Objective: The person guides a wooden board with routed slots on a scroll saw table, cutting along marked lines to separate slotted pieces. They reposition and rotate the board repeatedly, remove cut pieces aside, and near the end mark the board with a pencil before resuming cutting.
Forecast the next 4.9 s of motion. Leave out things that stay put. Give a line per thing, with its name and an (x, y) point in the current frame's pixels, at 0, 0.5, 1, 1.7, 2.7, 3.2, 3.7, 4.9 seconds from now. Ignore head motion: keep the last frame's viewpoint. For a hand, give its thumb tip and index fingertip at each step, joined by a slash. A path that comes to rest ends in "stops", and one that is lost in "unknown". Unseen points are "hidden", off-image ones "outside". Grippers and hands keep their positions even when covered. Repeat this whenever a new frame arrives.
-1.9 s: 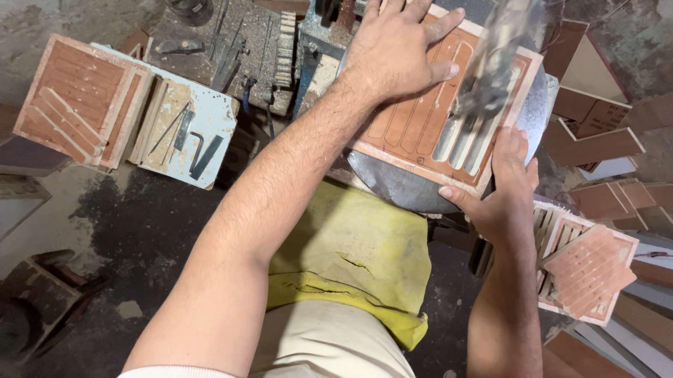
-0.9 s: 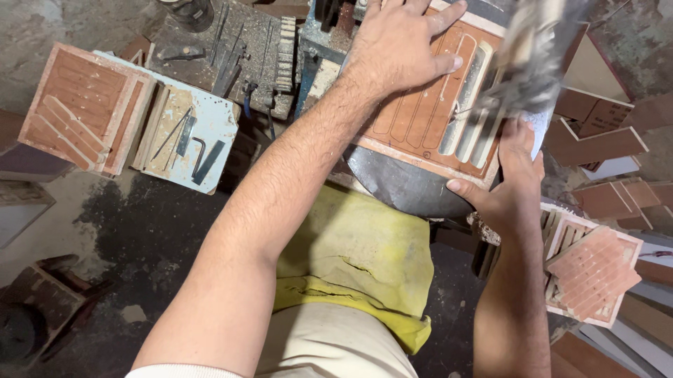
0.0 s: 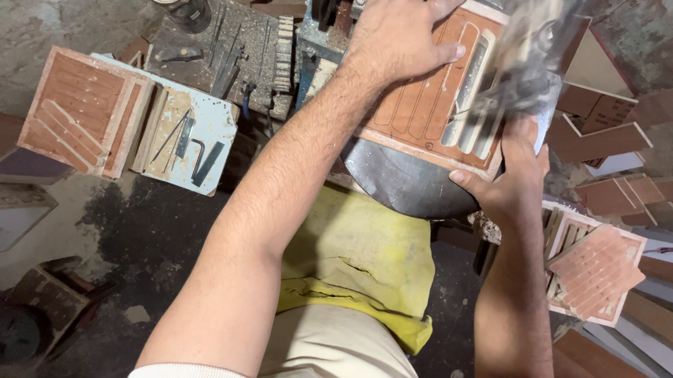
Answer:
slotted wooden board: (446, 82) (448, 76) (449, 73) (447, 66) (435, 61) (416, 75) (392, 91) (379, 98)
left hand: (459, 52)/outside (462, 47)/outside (463, 44)/outside (463, 37)/outside (435, 37)/outside (402, 50)/outside (445, 94)/(470, 60) (440, 85)/(462, 46)
right hand: (451, 179)/(505, 115) (451, 174)/(504, 111) (452, 168)/(510, 107) (455, 160)/(508, 114) (434, 143)/(501, 121) (440, 144)/(490, 98) (449, 144)/(476, 97) (431, 154)/(455, 112)

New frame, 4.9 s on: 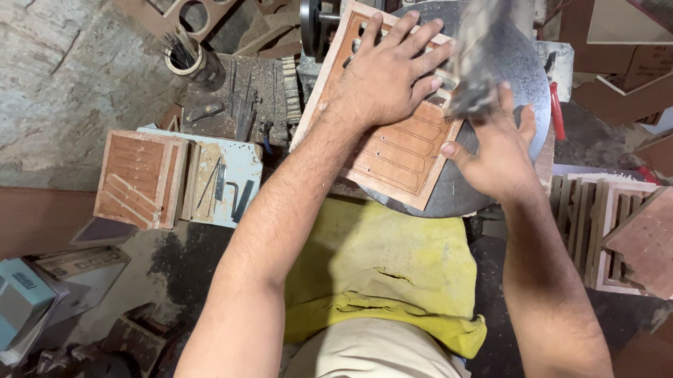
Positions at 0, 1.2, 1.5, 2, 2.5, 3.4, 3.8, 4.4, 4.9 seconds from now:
slotted wooden board: (381, 109) (388, 129) (392, 141) (410, 160) (424, 168) (433, 164) (434, 164) (435, 162) (436, 157)
left hand: (436, 84)/(449, 43) (396, 85)/(403, 49) (384, 101)/(384, 61) (376, 134)/(369, 93) (421, 154)/(424, 90) (426, 147)/(423, 88) (427, 145)/(423, 87) (428, 144)/(424, 86) (431, 137)/(428, 79)
right hand: (444, 151)/(459, 105) (463, 134)/(463, 107) (470, 132)/(466, 109) (472, 119)/(482, 95) (476, 114)/(488, 84) (487, 101)/(496, 54) (477, 100)/(502, 48) (492, 94)/(513, 40) (495, 88)/(521, 40)

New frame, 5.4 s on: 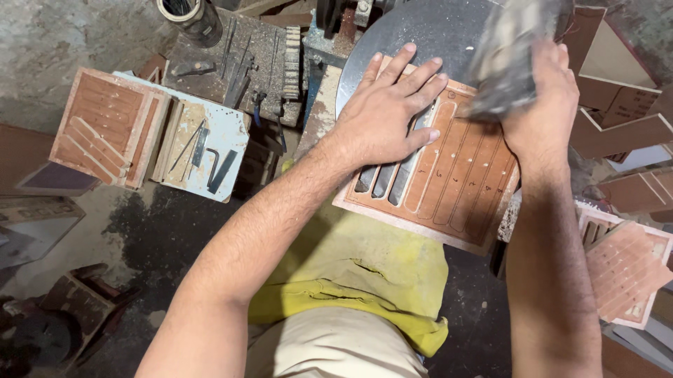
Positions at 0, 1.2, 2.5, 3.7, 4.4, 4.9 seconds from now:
slotted wooden board: (437, 155) (440, 143) (446, 130) (446, 121) (448, 114) (450, 121)
left hand: (434, 136)/(442, 76) (439, 124)/(448, 64) (445, 111)/(454, 51) (448, 103)/(459, 43) (451, 99)/(463, 39) (444, 106)/(455, 48)
right hand: (506, 89)/(528, 48) (519, 73)/(533, 38) (515, 52)/(546, 26) (530, 49)/(551, 23) (536, 45)/(556, 20) (584, 41)/(581, 37)

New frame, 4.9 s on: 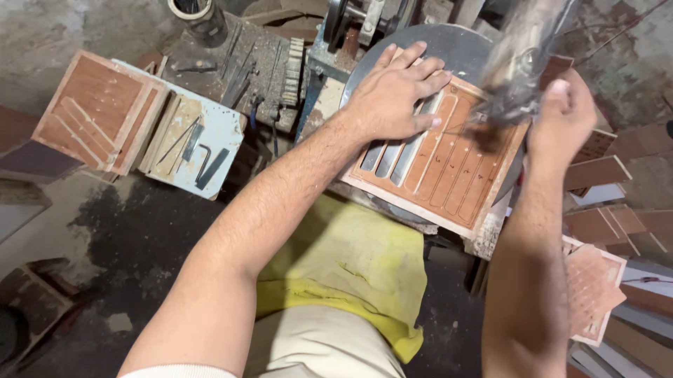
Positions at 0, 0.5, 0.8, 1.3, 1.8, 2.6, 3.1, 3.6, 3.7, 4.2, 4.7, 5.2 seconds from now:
slotted wooden board: (437, 139) (429, 161) (426, 164) (429, 171) (432, 166) (441, 161) (454, 169) (453, 167) (459, 169) (433, 173) stops
cut-out wooden strip: (433, 145) (433, 145) (433, 145) (433, 145) (398, 83) (352, 2) (161, 107) (95, 113) (94, 114) (98, 121) stops
left hand: (433, 124)/(446, 74) (423, 140)/(434, 92) (422, 144)/(432, 94) (418, 149)/(431, 99) (436, 121)/(436, 75) (342, 43)/(347, 25) (185, 125)/(170, 116) (127, 129)/(123, 122) (125, 128)/(121, 124) (306, 122)/(299, 96) (394, 129)/(403, 95) (435, 114)/(433, 88)
right hand: (554, 81)/(552, 78) (505, 148)/(496, 136) (499, 134)/(489, 120) (475, 229)/(445, 214) (481, 224)/(463, 217) (485, 230)/(465, 218) (498, 219)/(480, 211) (494, 210)/(491, 200) (493, 212)/(493, 201) (496, 211)/(517, 190) (394, 260)/(409, 191) (578, 58)/(578, 46)

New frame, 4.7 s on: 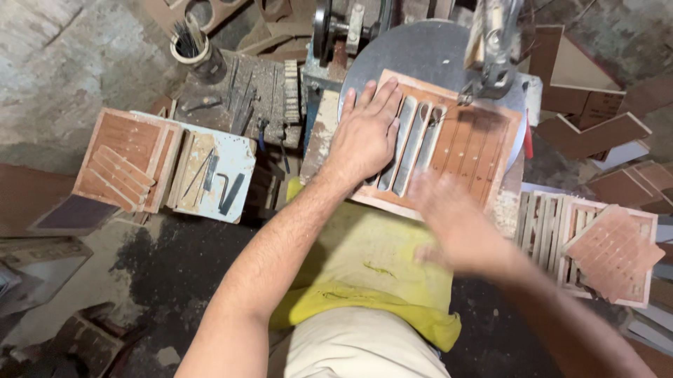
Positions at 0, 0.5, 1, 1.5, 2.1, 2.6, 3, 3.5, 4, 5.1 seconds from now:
slotted wooden board: (440, 150) (436, 152) (434, 152) (434, 152) (441, 153) (441, 150) (456, 123) (444, 119) (447, 109) (423, 124)
left hand: (393, 124)/(396, 91) (429, 103)/(423, 79) (459, 116)/(448, 111) (458, 117)/(454, 108) (372, 149)/(364, 136) (361, 186)/(346, 162) (380, 124)/(405, 120) (397, 100)/(449, 107) (400, 96)/(445, 108) (398, 221)/(421, 236)
right hand: (415, 248)/(418, 180) (548, 24)/(547, 13) (502, 142)/(505, 122) (476, 54)/(508, 49) outside (486, 189)/(507, 178) (525, 176)/(518, 163) (516, 168)/(526, 153) (514, 158)/(529, 149) (476, 156)/(497, 155)

